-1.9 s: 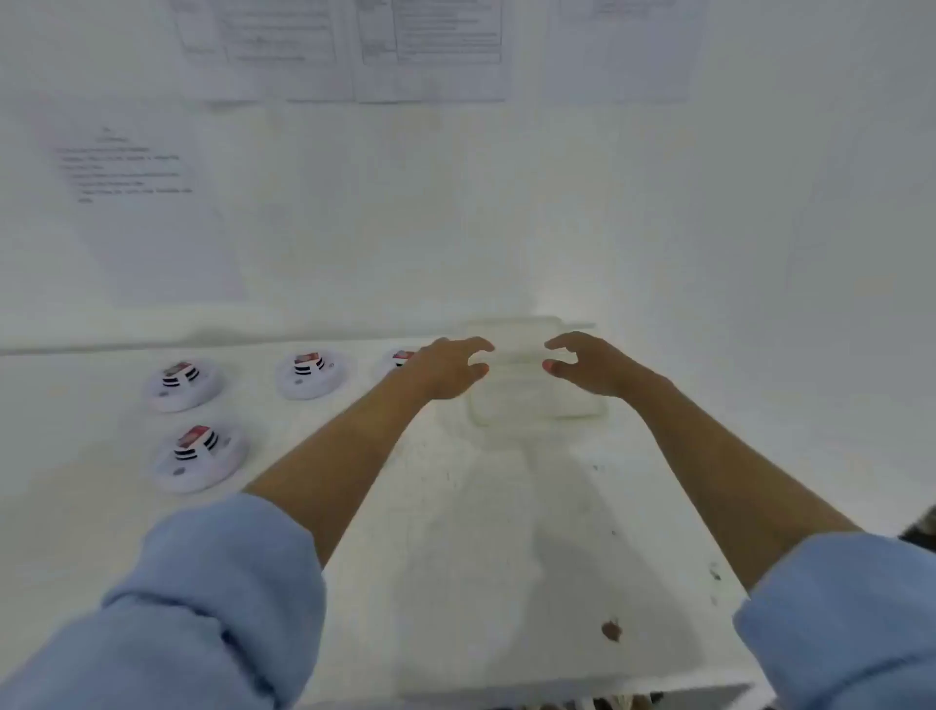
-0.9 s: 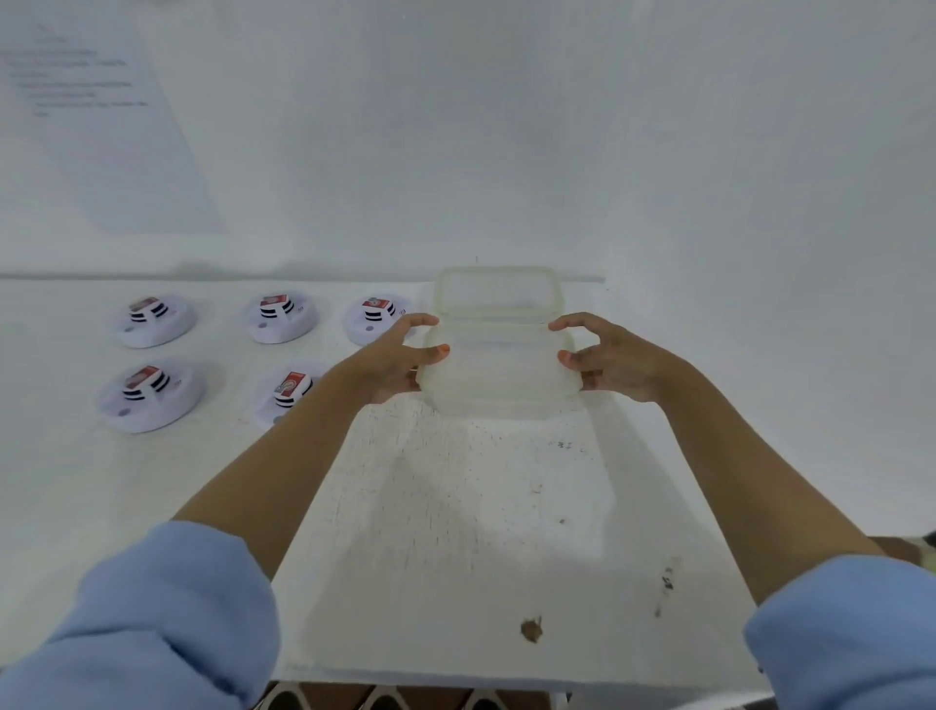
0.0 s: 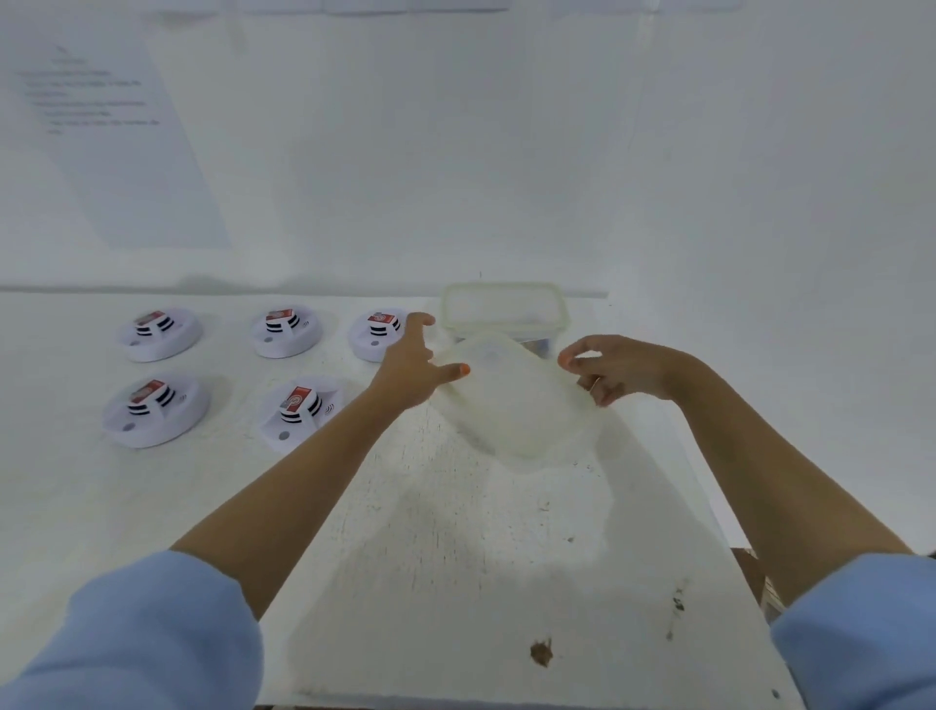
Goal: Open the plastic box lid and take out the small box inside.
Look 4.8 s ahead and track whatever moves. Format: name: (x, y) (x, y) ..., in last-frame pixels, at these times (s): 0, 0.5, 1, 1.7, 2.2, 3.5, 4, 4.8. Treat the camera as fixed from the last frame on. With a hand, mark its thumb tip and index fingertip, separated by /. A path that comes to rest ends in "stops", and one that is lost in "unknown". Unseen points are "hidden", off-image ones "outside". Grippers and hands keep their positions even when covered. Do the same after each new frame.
large clear plastic box: (518, 411) (522, 417) (521, 414) (521, 415) (522, 417) (513, 390) stops
large clear lid with green rim: (515, 392) (518, 399) (517, 398) (519, 400) (520, 400) (514, 370) (523, 356) (513, 487)
left hand: (469, 365)/(433, 321) (490, 395)/(469, 373) (491, 398)/(459, 372) (491, 389)/(467, 359) (490, 386)/(481, 365) (467, 363)/(467, 337) (434, 364)/(427, 299) (398, 392)/(435, 378)
right hand: (559, 367)/(558, 364) (550, 392)/(527, 353) (546, 391)/(531, 348) (543, 390)/(532, 362) (531, 382)/(535, 363) (570, 358)/(562, 340) (608, 371)/(587, 337) (636, 412)/(597, 381)

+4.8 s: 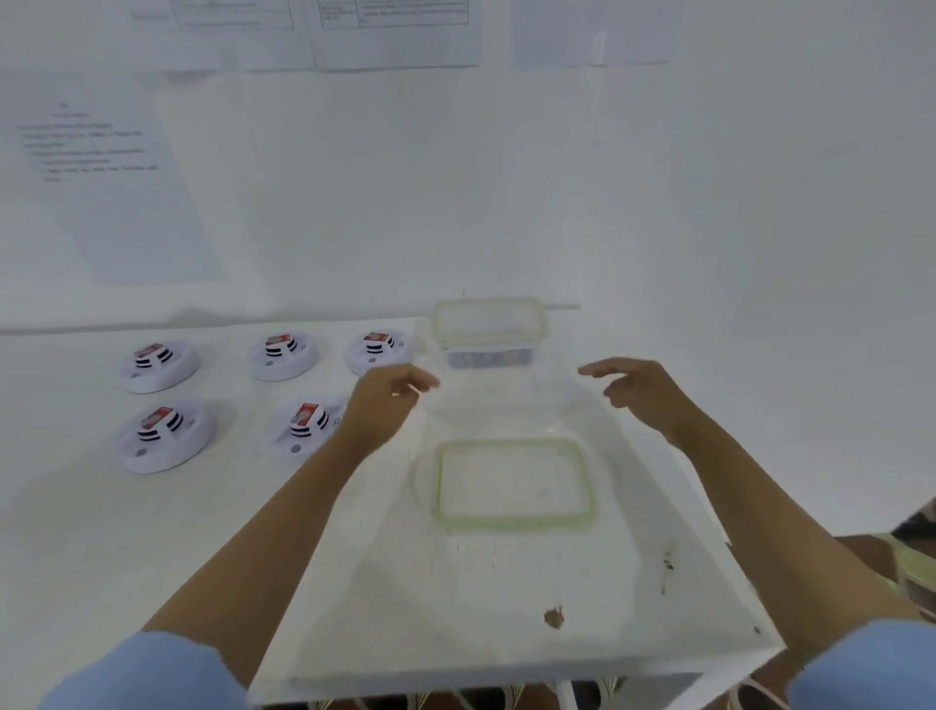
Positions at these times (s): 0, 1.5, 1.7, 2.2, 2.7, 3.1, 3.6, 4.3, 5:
small clear lid with green rim: (490, 322) (494, 311) (492, 310) (492, 314) (489, 313) (490, 310) (486, 314) (490, 275) (524, 368)
left hand: (402, 399)/(436, 384) (461, 310)/(421, 302) (469, 314)/(438, 297) (471, 319)/(441, 294) (465, 319)/(455, 298) (470, 315)/(444, 285) (460, 323)/(427, 298) (436, 292)/(440, 254) (429, 401)/(407, 400)
right hand: (615, 402)/(579, 377) (522, 311)/(526, 295) (522, 292)/(514, 292) (515, 306)/(506, 297) (511, 303)/(499, 289) (511, 301)/(514, 282) (531, 302)/(540, 281) (547, 272)/(547, 256) (608, 378)/(610, 357)

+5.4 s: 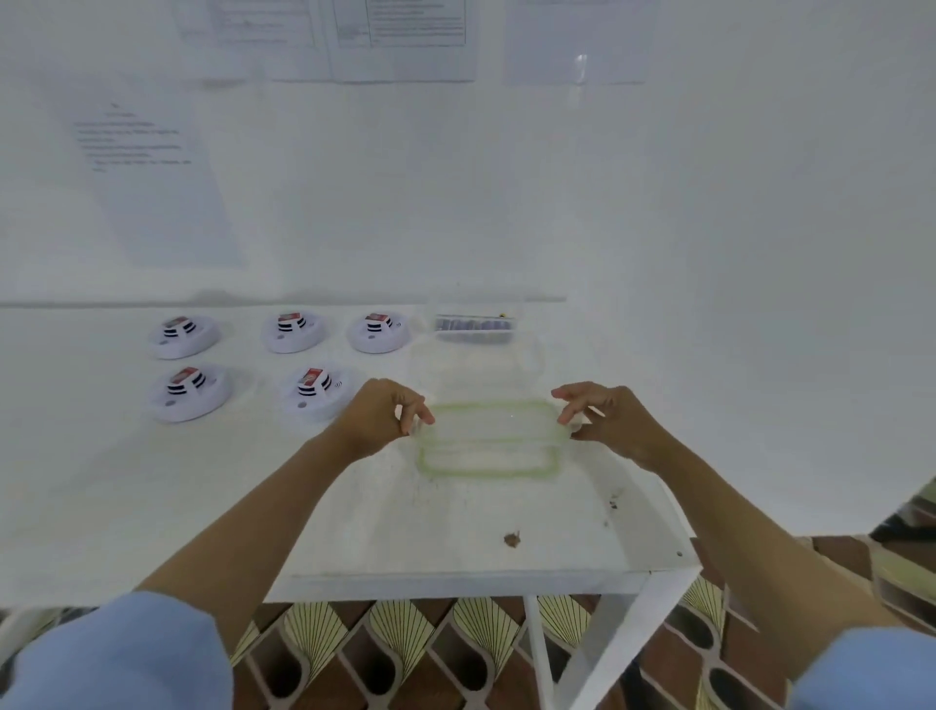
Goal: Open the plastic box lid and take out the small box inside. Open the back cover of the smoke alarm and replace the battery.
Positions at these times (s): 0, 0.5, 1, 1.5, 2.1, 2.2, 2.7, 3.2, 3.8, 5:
round white smoke alarm: (317, 392) (317, 392) (317, 392) (317, 392) (317, 392) (317, 392) (317, 392) (320, 391) (371, 325) (463, 294)
left hand: (404, 429)/(402, 440) (432, 445)/(436, 412) (423, 447)/(443, 407) (427, 436)/(446, 396) (440, 411)/(444, 374) (433, 389)/(431, 355) (355, 367)/(353, 323) (307, 429)/(323, 373) (365, 363)/(370, 283) (479, 329)/(444, 261)
right hand: (571, 442)/(561, 427) (540, 435)/(531, 415) (532, 438)/(526, 406) (531, 429)/(524, 398) (531, 406)/(529, 377) (529, 384)/(531, 354) (388, 360)/(397, 311) (314, 429)/(324, 383) (362, 355)/(374, 291) (463, 302)/(478, 276)

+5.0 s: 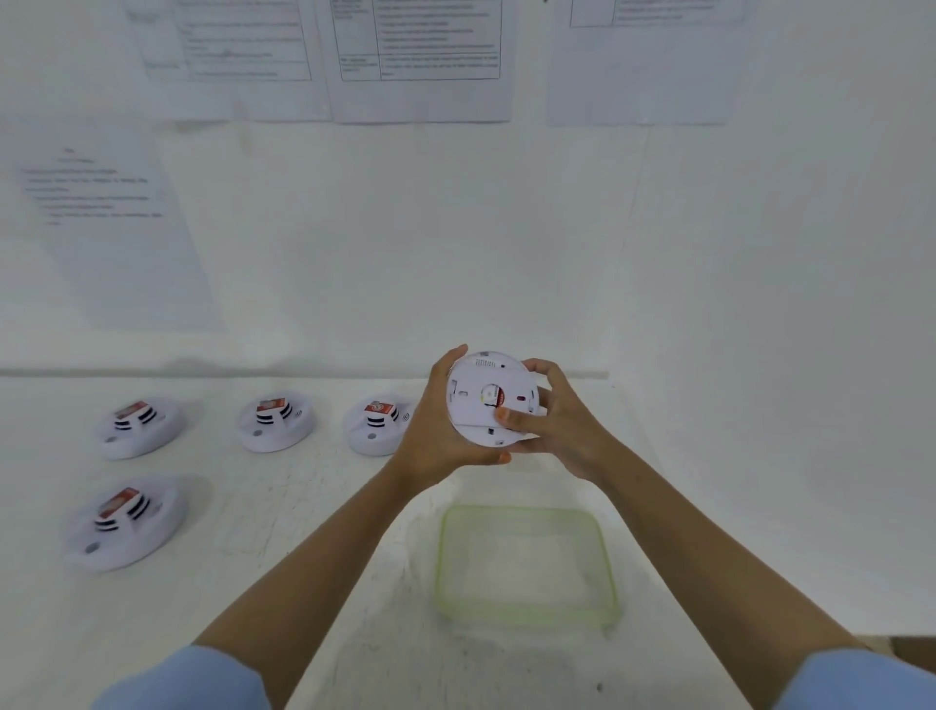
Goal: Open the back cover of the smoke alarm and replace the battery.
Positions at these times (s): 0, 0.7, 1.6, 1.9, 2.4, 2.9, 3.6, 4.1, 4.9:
round white smoke alarm: (493, 398) (477, 393) (471, 413) (458, 419) (454, 430) (457, 448) (455, 432) (448, 412) (431, 399)
white smoke alarm back cover: (493, 395) (481, 392) (484, 416) (497, 431) (519, 536) (522, 563) stops
red AA battery: hidden hidden hidden hidden (461, 441) (466, 462) (464, 445) (457, 424) (441, 403)
red AA battery: hidden hidden hidden hidden (482, 435) (486, 451) (486, 434) (480, 417) (466, 399)
left hand: (515, 457)/(468, 353) (497, 446)/(467, 358) (487, 464)/(471, 378) (478, 478)/(458, 378) (464, 488)/(441, 388) (470, 507)/(445, 399) (471, 496)/(440, 392) (463, 465)/(437, 380) (449, 451)/(417, 367)
right hand: (493, 414)/(511, 371) (481, 424)/(473, 358) (489, 453)/(479, 388) (503, 472)/(488, 401) (531, 576)/(506, 509) (515, 556)/(509, 508) (469, 446)/(469, 408) (473, 441)/(480, 424) (451, 426)/(446, 383)

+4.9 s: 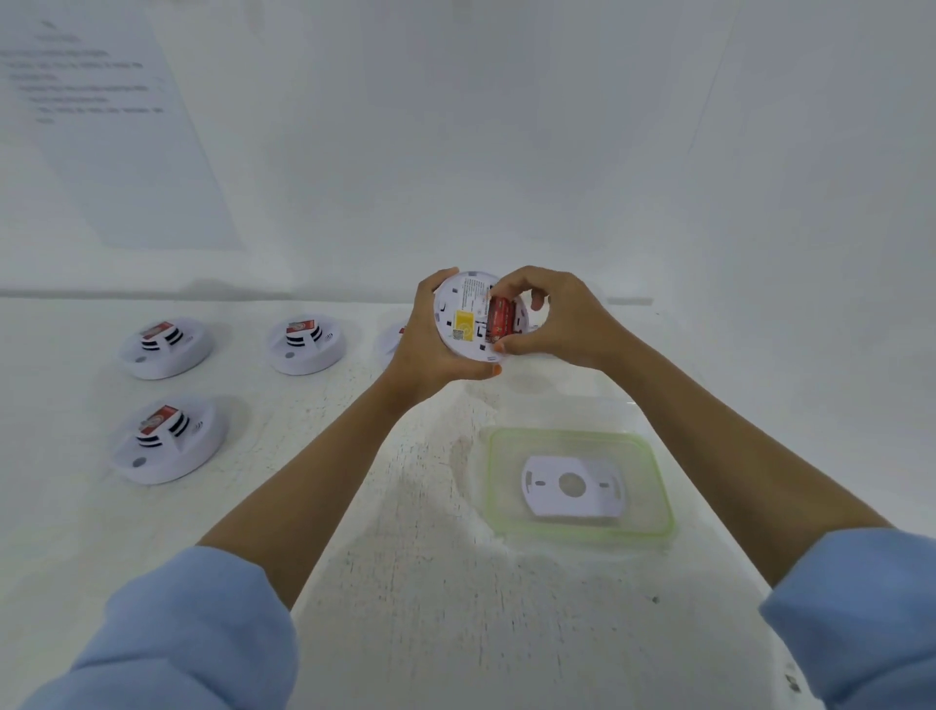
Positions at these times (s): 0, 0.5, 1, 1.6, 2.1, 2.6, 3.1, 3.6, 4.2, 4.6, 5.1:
round white smoke alarm: (480, 316) (462, 322) (468, 323) (473, 326) (476, 327) (472, 326) (474, 326) (475, 316) (457, 303) (455, 285) (454, 281)
red AA battery: (500, 316) (514, 385) stops
red AA battery: (513, 319) (483, 328) (492, 330) (496, 336) (501, 337) (496, 335) (499, 335) (508, 320) (522, 384) stops
left hand: (496, 373)/(460, 284) (479, 376)/(442, 293) (489, 377)/(450, 294) (495, 379)/(455, 291) (495, 380)/(460, 294) (497, 377)/(454, 293) (500, 378)/(458, 290) (501, 369)/(459, 281) (478, 357)/(436, 269) (475, 336)/(433, 257) (473, 328)/(433, 255)
right hand: (500, 346)/(495, 300) (525, 393)/(514, 393) (487, 315)/(494, 308) (482, 319)/(500, 315) (486, 319)/(505, 316) (483, 319)/(497, 317) (490, 315)/(507, 314) (501, 298)/(508, 282) (529, 384)/(532, 385) (511, 318)/(508, 299) (504, 335)/(492, 324)

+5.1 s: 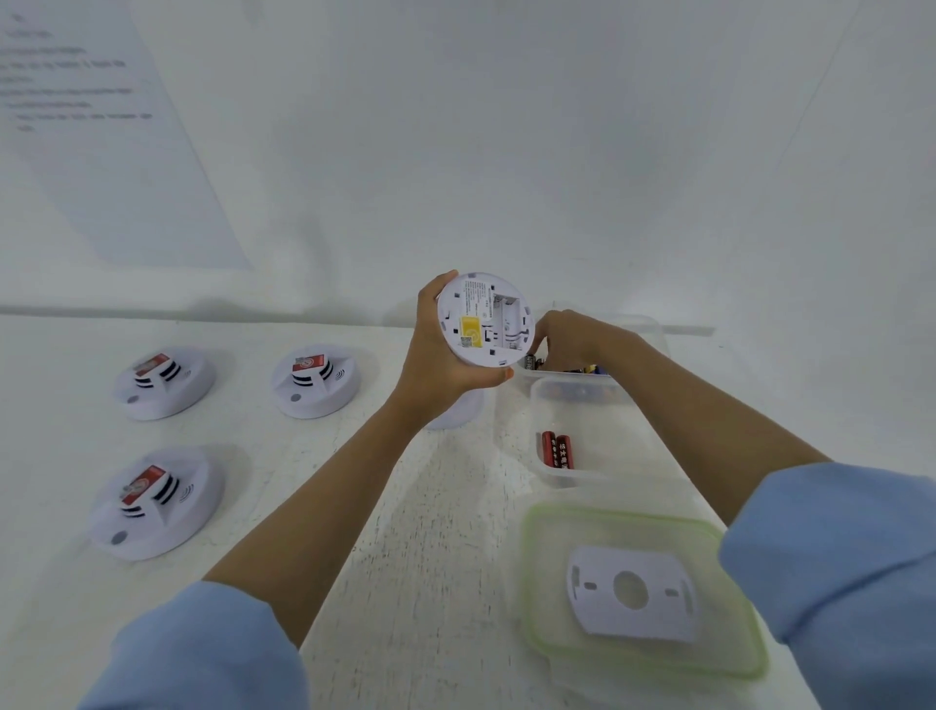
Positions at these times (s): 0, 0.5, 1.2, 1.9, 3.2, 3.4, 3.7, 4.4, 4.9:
round white smoke alarm: (486, 319) (481, 331) (512, 354) (505, 340) (497, 338) (505, 342) (502, 364) (508, 464) (517, 525)
black AA battery: hidden (537, 310) (532, 356) (521, 343) (510, 341) (522, 345) (520, 366) (528, 470) (538, 528)
black AA battery: hidden hidden hidden hidden (547, 301) (542, 326) (537, 368) (546, 474) (557, 534)
left hand: (507, 376)/(462, 286) (504, 393)/(458, 300) (535, 422)/(486, 311) (525, 413)/(478, 307) (517, 404)/(469, 305) (529, 413)/(475, 306) (530, 439)/(474, 326) (546, 559)/(483, 404) (545, 624)/(483, 464)
right hand: (540, 372)/(526, 357) (538, 332)/(534, 296) (531, 388)/(529, 332) (527, 351)/(527, 318) (549, 298)/(556, 278) (536, 324)/(542, 304) (535, 353)/(531, 329) (588, 504)/(589, 433) (645, 635)/(609, 534)

